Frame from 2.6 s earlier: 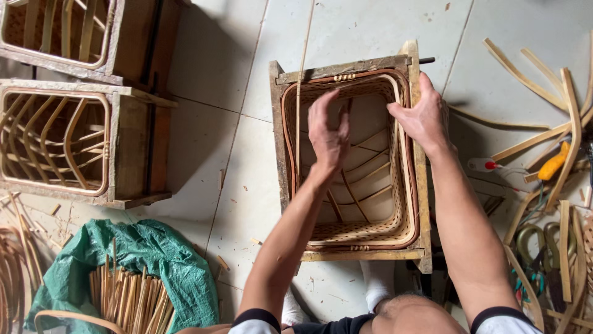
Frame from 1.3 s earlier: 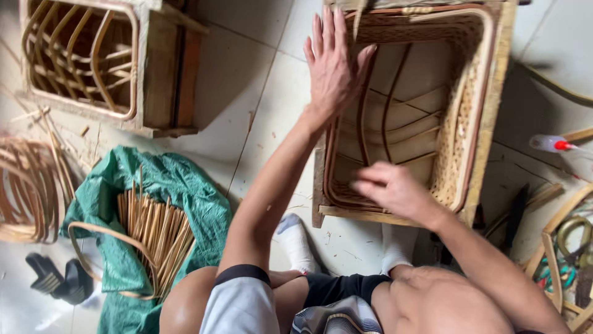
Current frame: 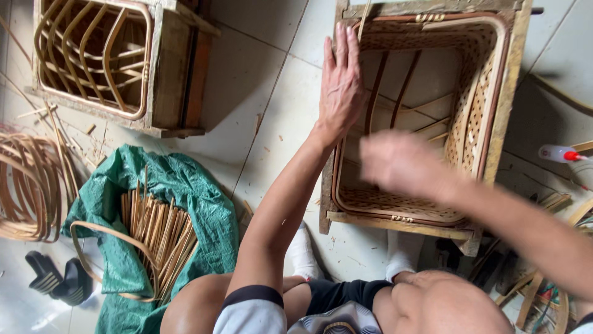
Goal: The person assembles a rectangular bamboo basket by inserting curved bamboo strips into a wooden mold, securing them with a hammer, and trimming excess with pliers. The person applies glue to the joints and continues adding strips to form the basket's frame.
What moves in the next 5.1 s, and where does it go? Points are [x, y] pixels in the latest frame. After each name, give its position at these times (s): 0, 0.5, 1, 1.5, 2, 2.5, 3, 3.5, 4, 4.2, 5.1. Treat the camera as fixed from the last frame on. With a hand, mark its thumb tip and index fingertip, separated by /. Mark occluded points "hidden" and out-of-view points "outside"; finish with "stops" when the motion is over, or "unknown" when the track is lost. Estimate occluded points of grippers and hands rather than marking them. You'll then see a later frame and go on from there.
wooden mold with woven basket: [422, 116] [422, 116] [422, 116] [422, 116] [422, 116] [422, 116] [422, 116] [422, 116] [420, 106] [421, 109] [431, 101]
long pale bamboo rim strip: [341, 130] [347, 124] [344, 124] [342, 117] [340, 117] [338, 111] [341, 107] [342, 104] [340, 110] [340, 112] [334, 101]
left hand: [347, 76]/[347, 28] [360, 63]/[341, 28] [354, 49]/[333, 33] [352, 41]/[327, 23] [351, 43]/[332, 33] [348, 42]/[329, 24] [346, 47]/[327, 25] [352, 35]/[336, 21] [381, 25]/outside [406, 21]/[416, 7] [400, 9]/[399, 10]
right hand: [364, 169]/[368, 163] [393, 14]/[407, 11] [388, 19]/[399, 30] [350, 89]/[366, 96] [334, 124]/[341, 137] [379, 86]/[390, 81] [458, 25]/[457, 25] unknown

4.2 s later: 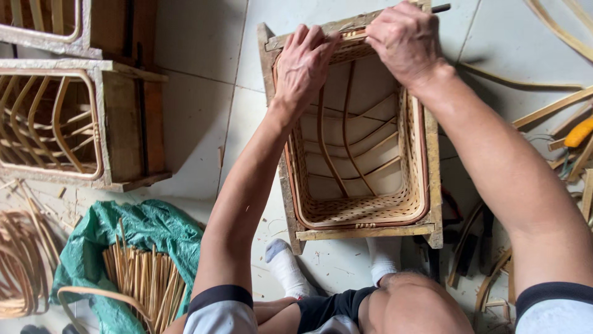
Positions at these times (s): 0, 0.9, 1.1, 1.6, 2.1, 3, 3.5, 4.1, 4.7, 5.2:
wooden mold with woven basket: [354, 130] [349, 122] [348, 121] [347, 128] [347, 131] [342, 136] [346, 133] [345, 130] [341, 132] [340, 127]
long pale bamboo rim strip: [292, 139] [281, 132] [278, 131] [280, 139] [287, 142] [281, 145] [284, 145] [283, 142] [278, 145] [276, 143]
yellow-handled pruning shears: [582, 128] [582, 128] outside [569, 130] [583, 207] [347, 101] [349, 96] [478, 109] [557, 141] [550, 136]
curved bamboo strip: hidden [562, 102] [572, 95] [527, 110] stops
left hand: [329, 47]/[335, 34] [321, 38]/[321, 39] [319, 38]/[320, 36] [322, 49]/[326, 44] [325, 48]/[331, 37] [322, 58]/[334, 37] [327, 61]/[335, 40] [320, 54]/[345, 32] [336, 57]/[328, 42] [330, 61]/[323, 41]
right hand: [371, 27]/[374, 38] [581, 125]/outside [543, 125]/[552, 131] [541, 131]/[592, 139] outside/[582, 168] [339, 116]/[343, 119] [342, 110]/[343, 104] [449, 123]/[458, 108] [536, 124]/[571, 122] [339, 33]/[349, 50]

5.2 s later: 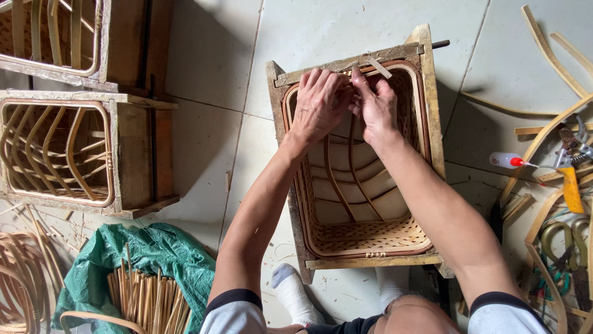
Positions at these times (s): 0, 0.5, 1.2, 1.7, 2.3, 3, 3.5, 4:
long pale bamboo rim strip: [298, 172] [301, 170] [301, 170] [300, 171] [305, 176] [302, 184] [307, 182] [312, 179]
left hand: [350, 97]/[345, 79] [352, 98]/[351, 86] [353, 101]/[350, 93] [353, 97]/[350, 94] [343, 100]/[340, 101] [335, 101]/[335, 93] unknown
right hand: [358, 72]/[366, 85] [361, 83]/[371, 81] [363, 82]/[369, 81] [421, 62]/[418, 62] [431, 187]/[444, 166] [446, 243]/[441, 234] [384, 258]/[374, 240] [348, 261]/[349, 254]

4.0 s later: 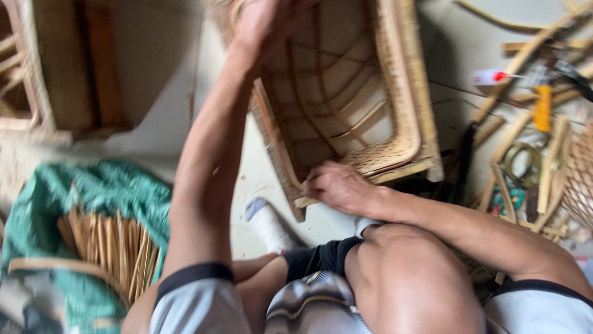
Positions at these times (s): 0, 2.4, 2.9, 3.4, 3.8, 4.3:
long pale bamboo rim strip: [271, 107] hidden hidden [262, 111] [259, 111] [272, 137]
dark hammer: hidden [339, 169] [444, 166] [413, 200] [455, 191] [433, 208]
right hand: [311, 194]/[312, 188] [340, 179]/[334, 164] [433, 177]/[439, 162] [413, 209]/[409, 183] [445, 188]/[442, 191] [431, 221]/[429, 227]

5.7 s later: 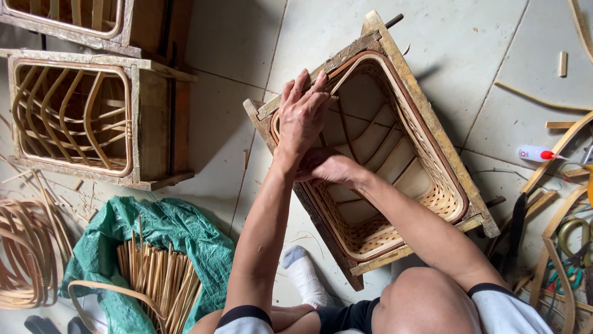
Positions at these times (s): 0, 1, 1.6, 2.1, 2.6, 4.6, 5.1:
wooden mold with woven basket: [371, 153] [374, 152] [379, 149] [380, 149] [378, 146] [355, 135] [350, 137]
long pale bamboo rim strip: [313, 190] [316, 189] [322, 183] [324, 182] [322, 177] [310, 167] [310, 167]
curved bamboo strip: [561, 147] [561, 147] [561, 147] [561, 147] [561, 147] hidden [412, 99]
left hand: [334, 99]/[326, 95] [335, 94]/[328, 90] [330, 86]/[324, 84] [334, 87]/[323, 63] [335, 84]/[327, 63] [316, 69]/[313, 51] [314, 71]/[314, 53]
right hand: [299, 177]/[293, 166] [307, 171]/[305, 167] [308, 161]/[310, 157] [425, 98]/[397, 94] [419, 105]/[394, 103] unknown

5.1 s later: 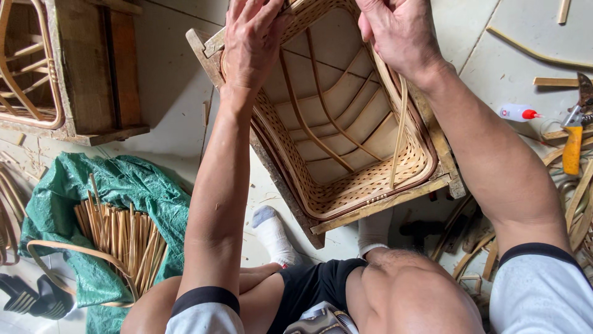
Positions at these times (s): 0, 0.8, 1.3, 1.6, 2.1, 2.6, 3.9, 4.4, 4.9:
wooden mold with woven basket: [329, 107] [329, 97] [335, 99] [343, 107] [353, 110] [275, 103] [324, 125] [331, 120] [317, 124]
dark hammer: [422, 234] [422, 234] [422, 234] [422, 234] [422, 234] [422, 234] [405, 94] [279, 184] [279, 152]
curved bamboo strip: [401, 79] [376, 89] [384, 91] [389, 101] [294, 69] stops
left hand: [285, 19]/outside [282, 22]/outside [279, 29]/outside [287, 32]/outside [258, 57]/[231, 26] [203, 140]/[179, 140] [235, 166]/[212, 170] [235, 165]/[217, 163] [231, 162]/[203, 149]
right hand: outside/[364, 24] [307, 29]/[301, 9] [312, 36]/[308, 19] [317, 45]/[320, 15] [403, 209]/[418, 186] [454, 153]/[457, 148] [406, 146]/[394, 152] [262, 158]/[253, 179] [235, 142]/[240, 161]

